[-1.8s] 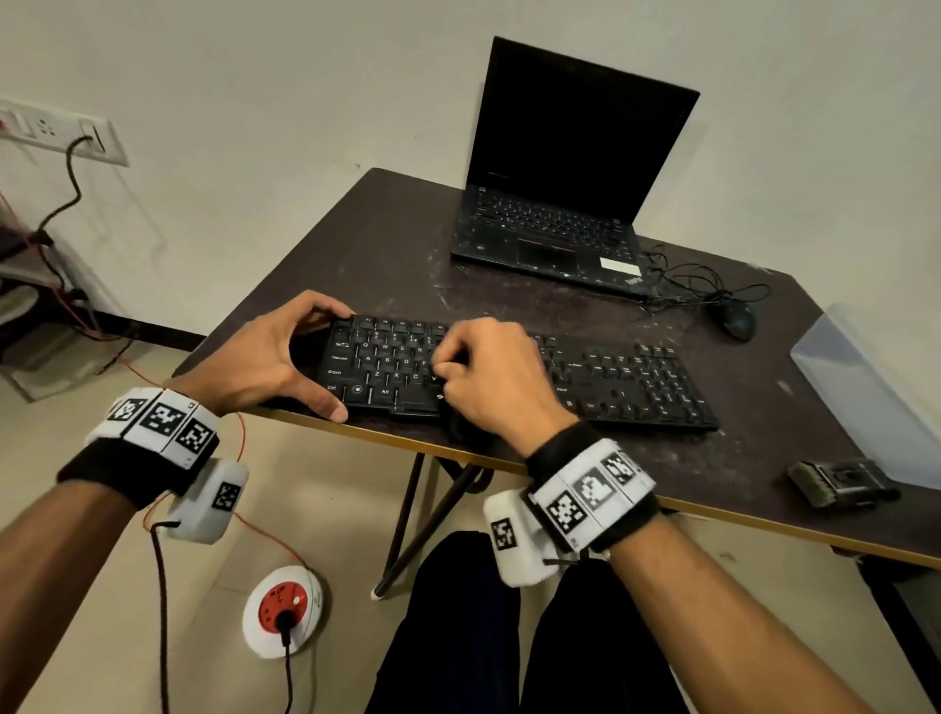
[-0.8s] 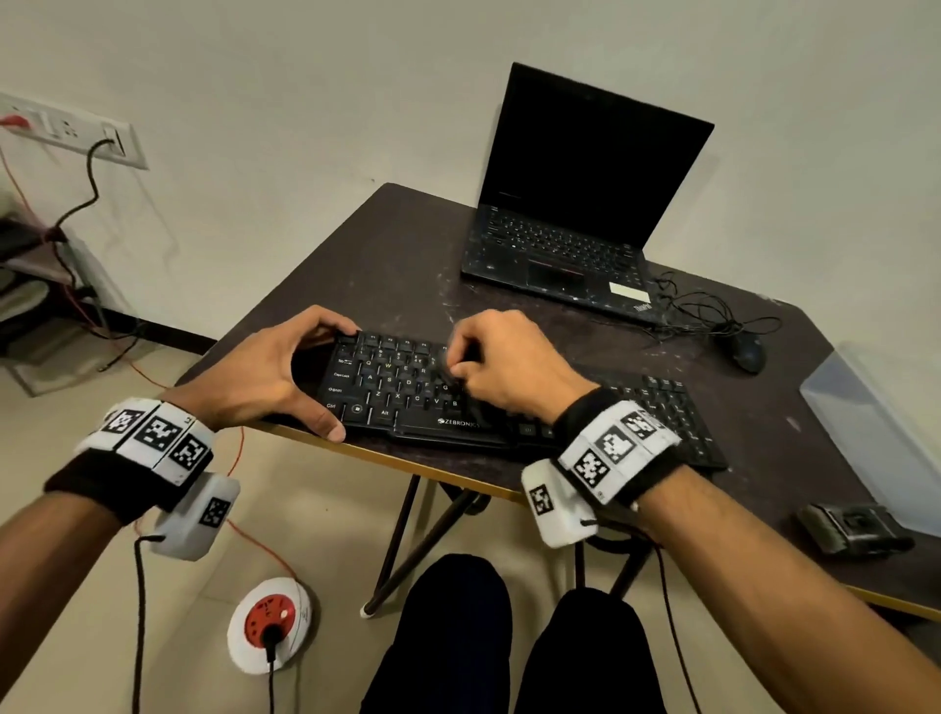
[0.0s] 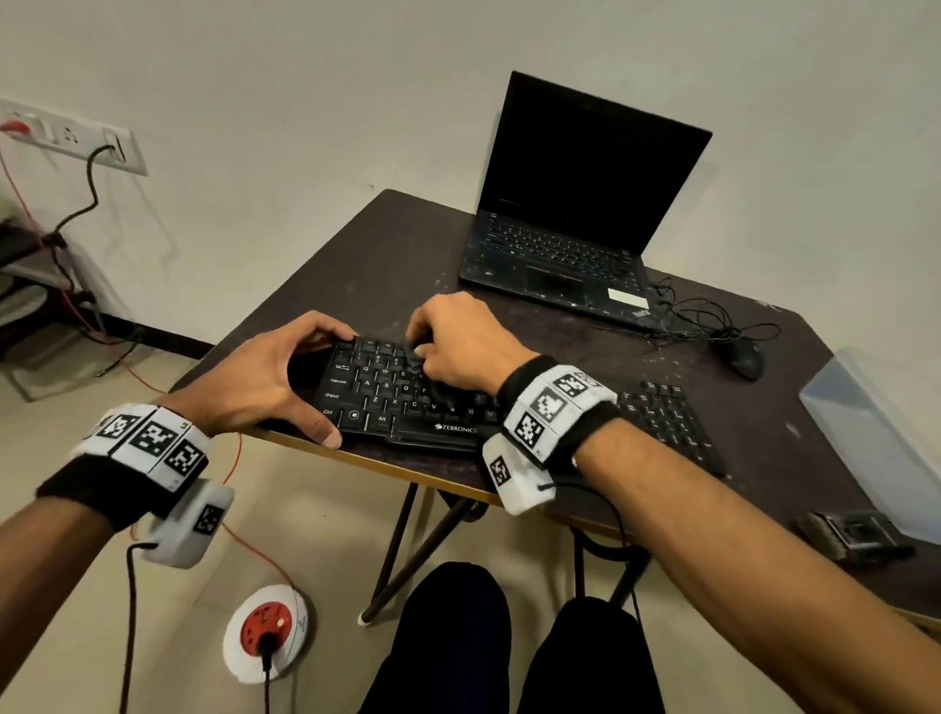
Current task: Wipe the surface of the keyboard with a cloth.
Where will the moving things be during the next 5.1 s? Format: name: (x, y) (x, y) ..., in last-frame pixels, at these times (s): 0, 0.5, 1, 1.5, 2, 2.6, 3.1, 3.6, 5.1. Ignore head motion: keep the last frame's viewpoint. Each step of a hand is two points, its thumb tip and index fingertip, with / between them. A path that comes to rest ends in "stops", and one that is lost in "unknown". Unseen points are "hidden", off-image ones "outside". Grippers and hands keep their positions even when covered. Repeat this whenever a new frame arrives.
black cloth: (431, 375) (516, 392) (555, 415) (562, 459) (493, 461) (530, 474) (587, 466) (568, 462) (574, 450)
black keyboard: (512, 406) (513, 407) (519, 410) (521, 410) (522, 410) (521, 411) (524, 410) (524, 412) (534, 413)
left hand: (337, 449)/(356, 344) (338, 452)/(357, 346) (337, 454)/(358, 345) (337, 454)/(358, 344) (339, 451)/(358, 345) (339, 454)/(358, 343) (339, 454)/(360, 344) (339, 454)/(360, 344) (482, 462)/(453, 347)
right hand: (423, 354)/(412, 343) (508, 363)/(498, 366) (557, 397)/(544, 394) (571, 420)/(562, 421) (495, 418)/(482, 419) (538, 434)/(523, 431) (596, 428)/(584, 423) (569, 421)/(558, 419) (586, 396)/(573, 386)

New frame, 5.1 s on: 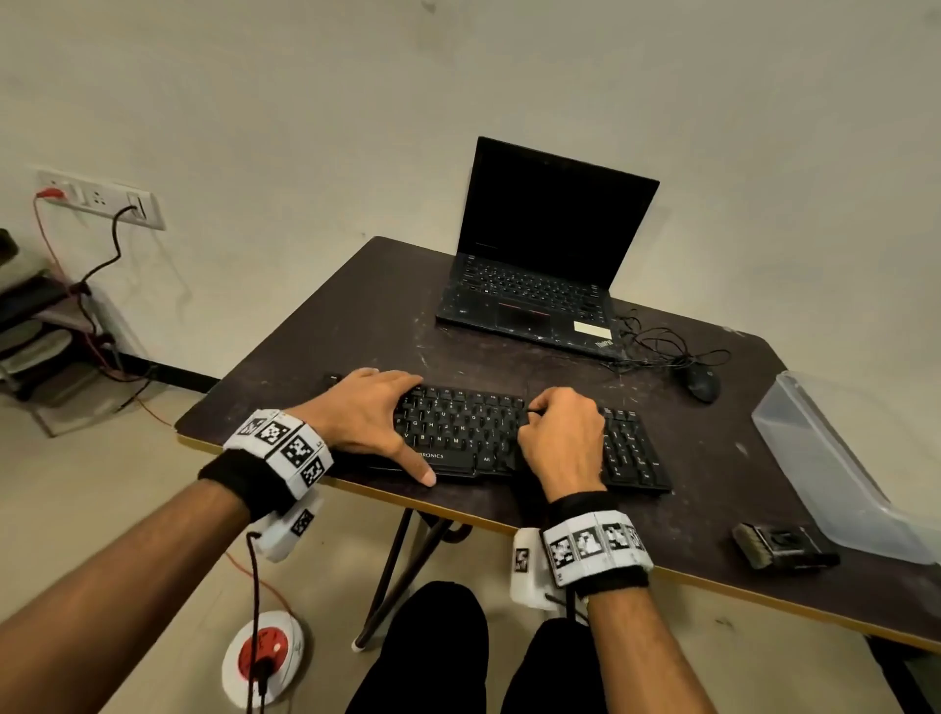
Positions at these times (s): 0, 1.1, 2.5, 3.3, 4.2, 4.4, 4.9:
black cloth: (526, 468) (526, 446) (542, 431) (533, 458) (537, 484) (455, 482) (544, 490)
right hand: (536, 420)/(526, 411) (521, 409)/(516, 406) (544, 400)/(542, 392) (550, 425)/(542, 418) (555, 454)/(550, 443) (466, 471)/(457, 459) (556, 464)/(547, 453)

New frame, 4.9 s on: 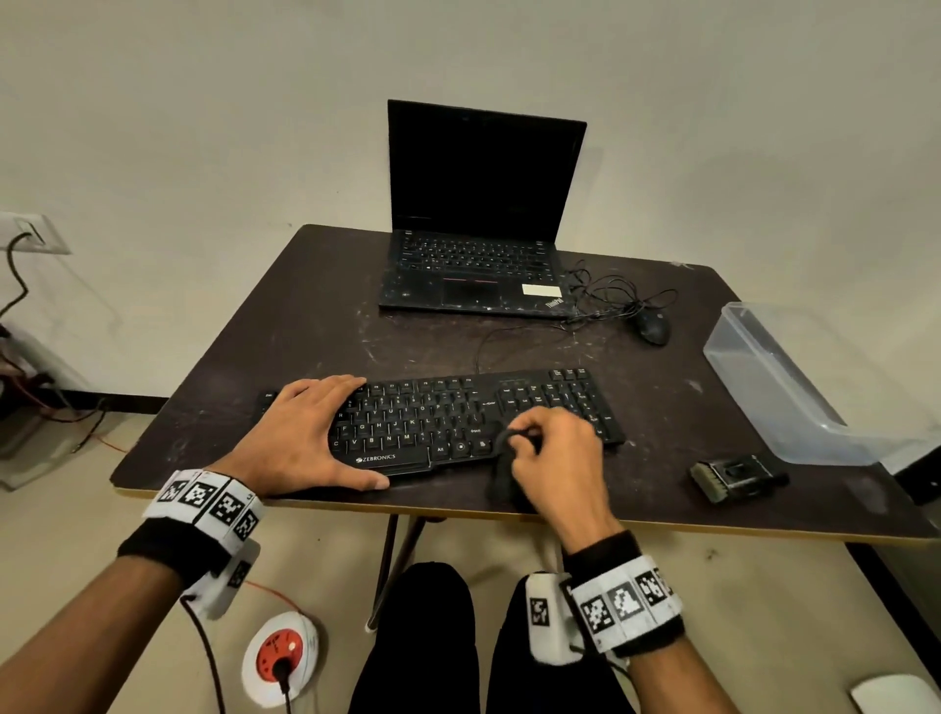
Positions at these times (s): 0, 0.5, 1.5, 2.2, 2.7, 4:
black cloth: (506, 468) (491, 480) (525, 445) (478, 453) (487, 415) (492, 412)
left hand: (385, 481)/(367, 378) (441, 478)/(406, 363) (470, 469)/(432, 368) stops
right hand: (514, 441)/(504, 432) (492, 445)/(487, 444) (529, 410)/(525, 412) (462, 417)/(459, 412) (478, 384)/(473, 383) (492, 386)/(482, 387)

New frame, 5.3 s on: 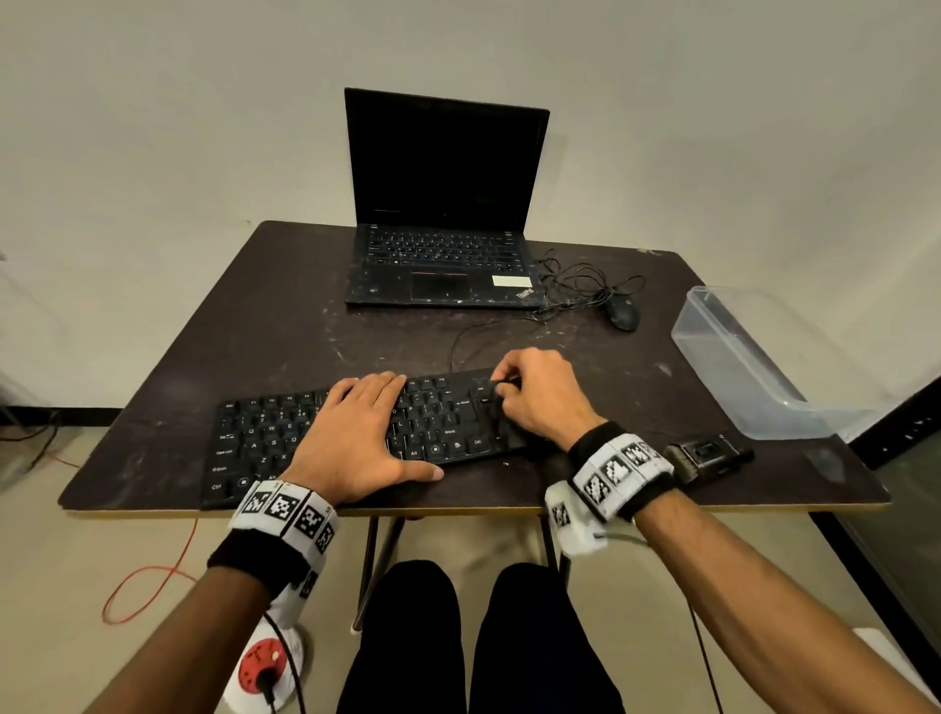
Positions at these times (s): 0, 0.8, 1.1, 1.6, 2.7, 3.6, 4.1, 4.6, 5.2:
black cloth: (507, 421) (516, 458) (511, 461) (568, 435) (577, 421) (562, 415) (558, 400) (570, 428) (550, 367)
left hand: (444, 468)/(405, 372) (444, 473)/(406, 374) (444, 475)/(407, 375) (521, 460)/(459, 368) (522, 455)/(459, 367) (511, 467)/(454, 373) stops
right hand: (499, 389)/(490, 389) (517, 437)/(518, 426) (513, 443)/(509, 435) (576, 416)/(573, 406) (585, 407)/(584, 402) (575, 394)/(572, 393) (567, 385)/(566, 385) (581, 408)/(582, 407) (560, 371)/(544, 368)

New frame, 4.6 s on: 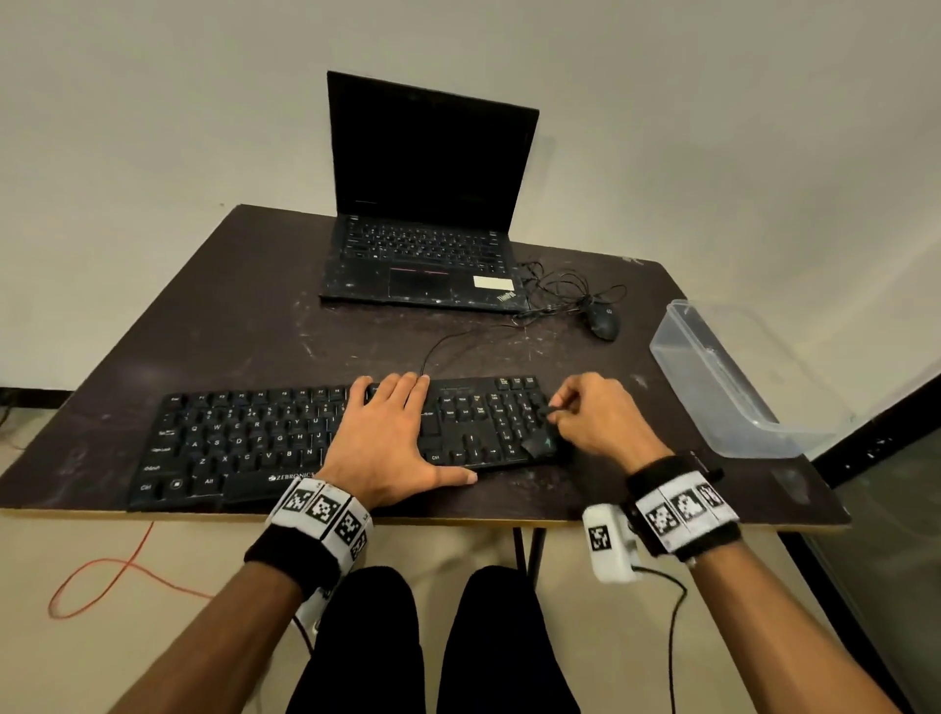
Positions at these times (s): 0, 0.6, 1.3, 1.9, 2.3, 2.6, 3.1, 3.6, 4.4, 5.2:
black cloth: (543, 437) (526, 374) (518, 373) (474, 402) (514, 383) (513, 394) (535, 399) (546, 445) (529, 398) (531, 437)
right hand: (555, 416)/(555, 416) (535, 377)/(520, 374) (523, 373)/(503, 365) (476, 388)/(452, 385) (514, 382)/(496, 368) (520, 388)/(501, 382) (530, 395)/(515, 389) (553, 434)/(550, 418) (522, 395)/(522, 385) (543, 423)/(533, 411)

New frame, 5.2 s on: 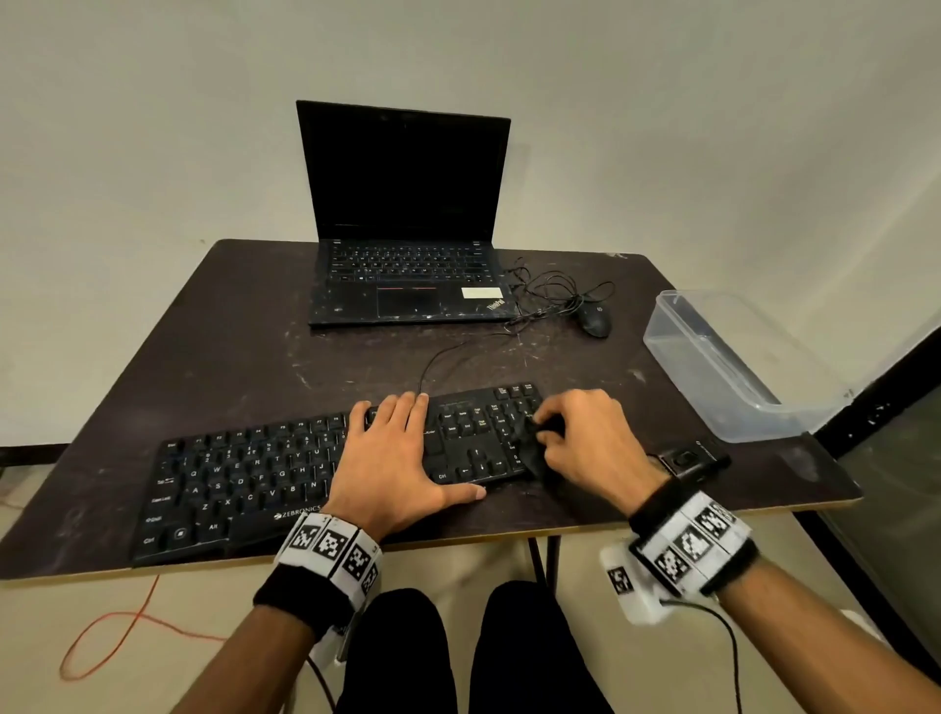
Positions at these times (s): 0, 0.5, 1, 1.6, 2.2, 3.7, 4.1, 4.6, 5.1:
black cloth: (537, 446) (545, 477) (518, 465) (509, 440) (507, 449) (492, 393) (443, 417) (478, 392) (388, 423)
left hand: (485, 485)/(424, 391) (485, 486)/(425, 390) (486, 483)/(423, 390) (488, 488)/(428, 394) (487, 487)/(426, 391) (486, 486)/(422, 386) (485, 486)/(420, 386) (332, 521)/(280, 410) (330, 515)/(279, 415)
right hand: (547, 431)/(536, 419) (553, 467)/(551, 453) (524, 453)/(519, 443) (500, 438)/(499, 432) (512, 441)/(513, 435) (491, 394)/(491, 388) (444, 405)/(440, 400) (478, 386)/(478, 382) (392, 413)/(390, 407)

